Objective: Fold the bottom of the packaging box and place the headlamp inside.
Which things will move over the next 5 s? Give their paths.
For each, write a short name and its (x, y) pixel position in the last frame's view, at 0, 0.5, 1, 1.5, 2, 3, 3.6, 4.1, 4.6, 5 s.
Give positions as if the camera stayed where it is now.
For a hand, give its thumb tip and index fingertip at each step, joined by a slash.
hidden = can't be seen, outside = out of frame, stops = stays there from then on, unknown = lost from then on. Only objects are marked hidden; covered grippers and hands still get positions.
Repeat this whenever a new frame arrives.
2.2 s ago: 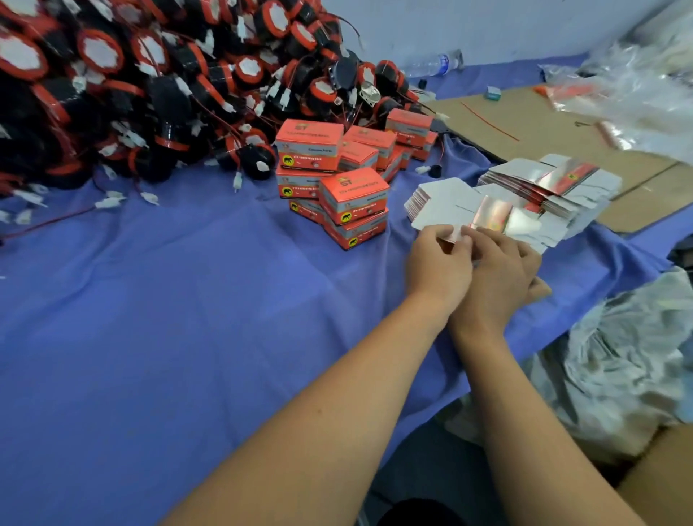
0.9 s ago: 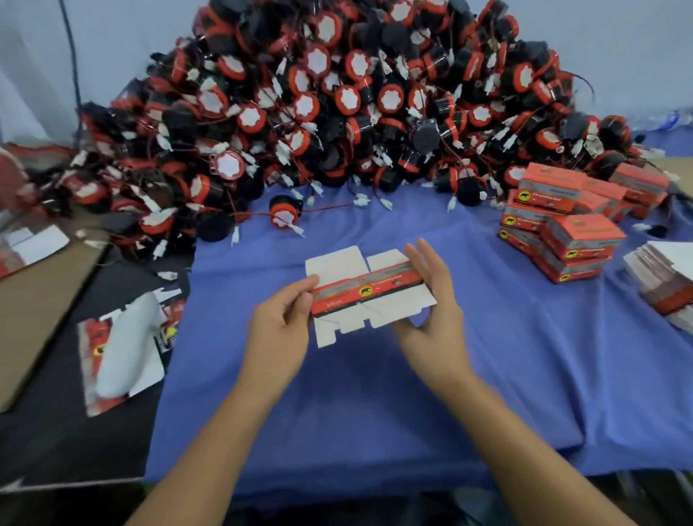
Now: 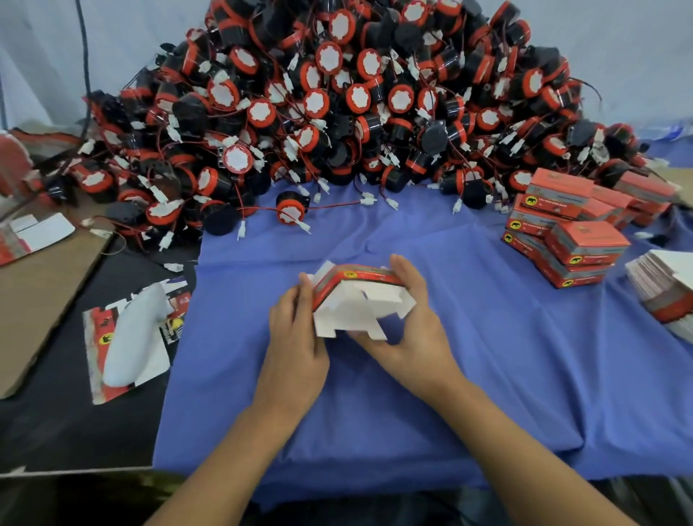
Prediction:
red and white packaging box: (361, 298) (368, 287) (370, 316) (369, 321) (369, 301) (383, 287) (384, 305) (385, 327) (381, 317) (381, 327)
left hand: (313, 327)/(303, 275) (341, 312)/(321, 263) (339, 321)/(329, 286) (343, 324)/(320, 274) (339, 316)/(305, 256) (360, 291)/(350, 236) (364, 301)/(378, 267) (361, 309)/(396, 295) (356, 310)/(389, 277) (367, 285)/(384, 265)
right hand: (350, 326)/(390, 258) (370, 311)/(390, 266) (399, 306)/(417, 259) (398, 305)/(409, 267) (392, 295)/(394, 255) (403, 291)/(413, 252) (404, 297)/(400, 264) (407, 298)/(387, 300) (387, 319)/(377, 279) (404, 302)/(388, 288)

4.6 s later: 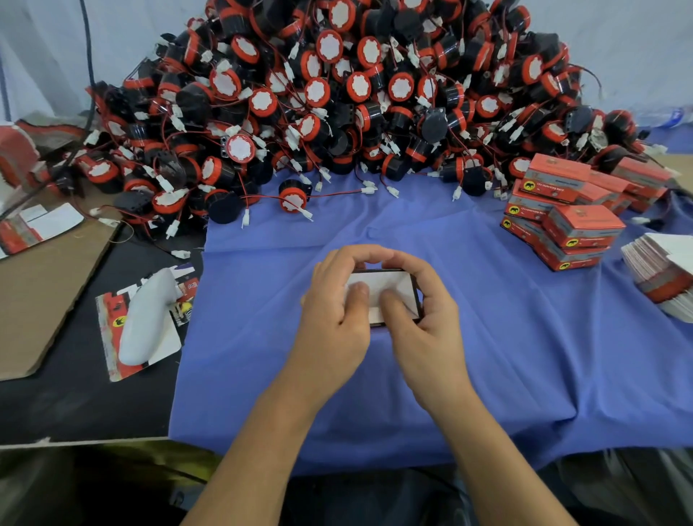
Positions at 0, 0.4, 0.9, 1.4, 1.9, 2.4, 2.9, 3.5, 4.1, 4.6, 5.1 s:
red and white packaging box: (382, 296) (383, 305) (391, 346) (372, 287) (378, 302) (385, 297) stops
red and black headlamp with wire: (295, 194) (295, 194) (295, 194) (295, 194) (295, 194) (295, 194) (298, 187) (377, 165) (392, 255) (372, 289) (376, 295)
left hand: (358, 288)/(390, 255) (369, 262)/(385, 245) (394, 343)/(407, 349) (377, 362)/(364, 325) (367, 312)/(349, 275) (306, 203)/(313, 196) (295, 195)/(294, 175) (398, 196)/(377, 147) (404, 276)/(386, 236) (374, 306)/(358, 276) (385, 296)/(371, 301)
right hand: (389, 297)/(379, 259) (405, 279)/(389, 266) (410, 300)/(390, 300) (391, 299)/(387, 267) (413, 328)/(388, 282) (372, 194)/(354, 198) (319, 188)/(312, 190) (409, 174)/(389, 156) (436, 245)/(433, 244) (430, 240)/(436, 236) (413, 260)/(403, 251)

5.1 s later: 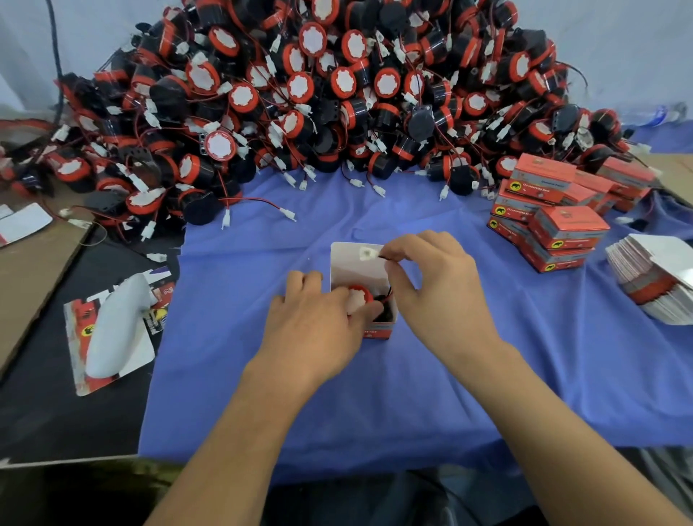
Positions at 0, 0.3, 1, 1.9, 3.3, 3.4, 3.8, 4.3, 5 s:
red and white packaging box: (365, 298) (363, 301) (362, 299) (360, 297) (361, 295) (362, 296) (363, 296) (368, 305) (363, 313)
red and black headlamp with wire: (358, 302) (356, 301) (346, 311) (354, 305) (352, 301) (353, 301) (356, 301) (367, 307) hidden
left hand: (368, 302)/(354, 306) (362, 303)/(358, 299) (353, 309)/(370, 302) (336, 298)/(341, 305) (333, 303)/(344, 300) (329, 302)/(342, 305) (319, 320)/(331, 323) (342, 292)/(351, 278) (345, 309)/(342, 264)
right hand: (397, 265)/(386, 256) (378, 263)/(377, 265) (368, 274)/(352, 276) (358, 298)/(340, 299) (363, 307)/(356, 292) (365, 306)/(356, 291) (364, 308)/(356, 293) (374, 315)/(407, 283) (393, 305)/(384, 286)

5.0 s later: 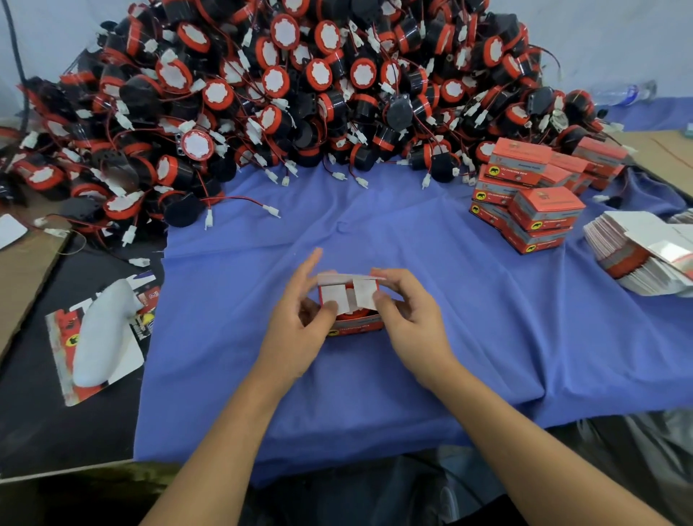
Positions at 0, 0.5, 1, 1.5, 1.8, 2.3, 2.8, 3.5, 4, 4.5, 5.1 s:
red and white packaging box: (351, 304) (351, 305) (350, 306) (349, 307) (347, 306) (349, 300) (350, 300) (351, 298) (353, 297) (395, 261) (564, 185)
left hand: (333, 302)/(327, 257) (331, 322)/(344, 292) (340, 321)/(351, 294) (335, 309)/(344, 293) (332, 302)/(347, 291) (333, 304)/(335, 296) (325, 316)/(333, 305) (318, 338)/(334, 328) (333, 327)/(350, 303) (372, 283)/(375, 254) (542, 226)/(542, 182)
right hand: (380, 294)/(370, 276) (377, 316)/(363, 291) (373, 305)/(353, 285) (371, 306)/(354, 284) (372, 310)/(353, 284) (374, 296)/(359, 282) (373, 295)/(358, 282) (356, 308)/(354, 288) (371, 294)/(369, 276) (411, 279)/(423, 249) (568, 206)/(589, 170)

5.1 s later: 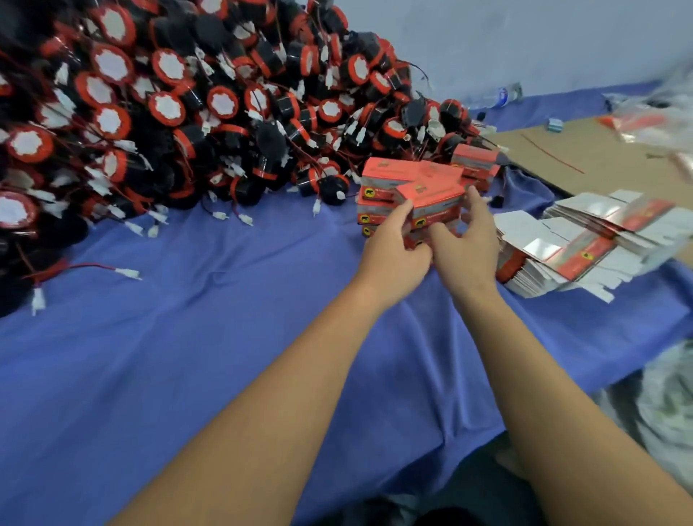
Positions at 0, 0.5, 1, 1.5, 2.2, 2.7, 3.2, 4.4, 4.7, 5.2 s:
red and white packaging box: (568, 252) (568, 252) (562, 246) (467, 291) (184, 362) (157, 360) (172, 345) (158, 375) (175, 372) (153, 376)
left hand: (417, 248)/(411, 201) (502, 266)/(514, 248) (525, 263)/(532, 264) (409, 288)/(422, 287) (117, 355)/(122, 342) (91, 388)/(94, 364) (132, 398)/(112, 347) (166, 405)/(81, 339) (169, 401)/(133, 342) (141, 415)/(121, 370)
right hand: (436, 225)/(450, 185) (522, 258)/(541, 230) (545, 262)/(531, 256) (462, 307)/(499, 264) (270, 339)/(238, 330) (238, 354)/(222, 316) (238, 354)/(223, 306) (190, 382)/(195, 327) (219, 360)/(227, 312) (191, 378)/(207, 336)

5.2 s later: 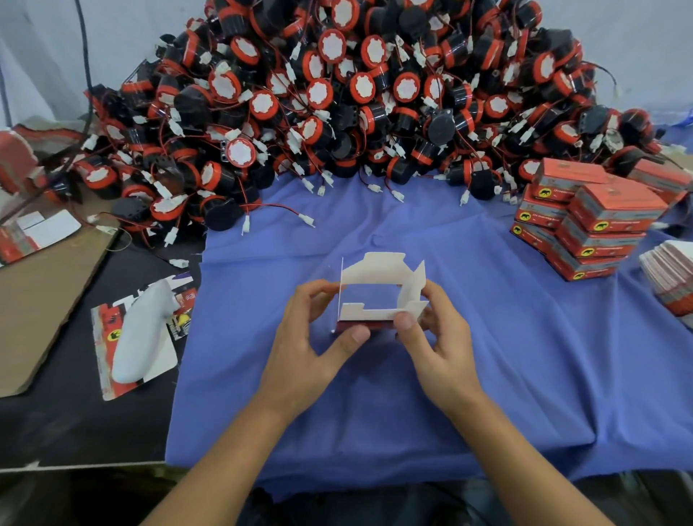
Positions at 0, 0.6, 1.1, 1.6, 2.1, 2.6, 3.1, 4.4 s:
red and white packaging box: (378, 295) (382, 324) (389, 324) (382, 322) (378, 316) (380, 314) stops
left hand: (361, 321)/(339, 286) (361, 327)/(343, 286) (364, 343)/(361, 289) (358, 328)/(367, 297) (348, 319)/(347, 289) (351, 324)/(350, 294) (346, 321)/(350, 301) (365, 288)/(357, 298)
right hand: (400, 306)/(400, 280) (402, 303)/(400, 314) (404, 320)/(400, 315) (401, 303)/(412, 289) (396, 305)/(404, 278) (373, 332)/(369, 307) (374, 332)/(403, 279) (375, 314)/(397, 294)

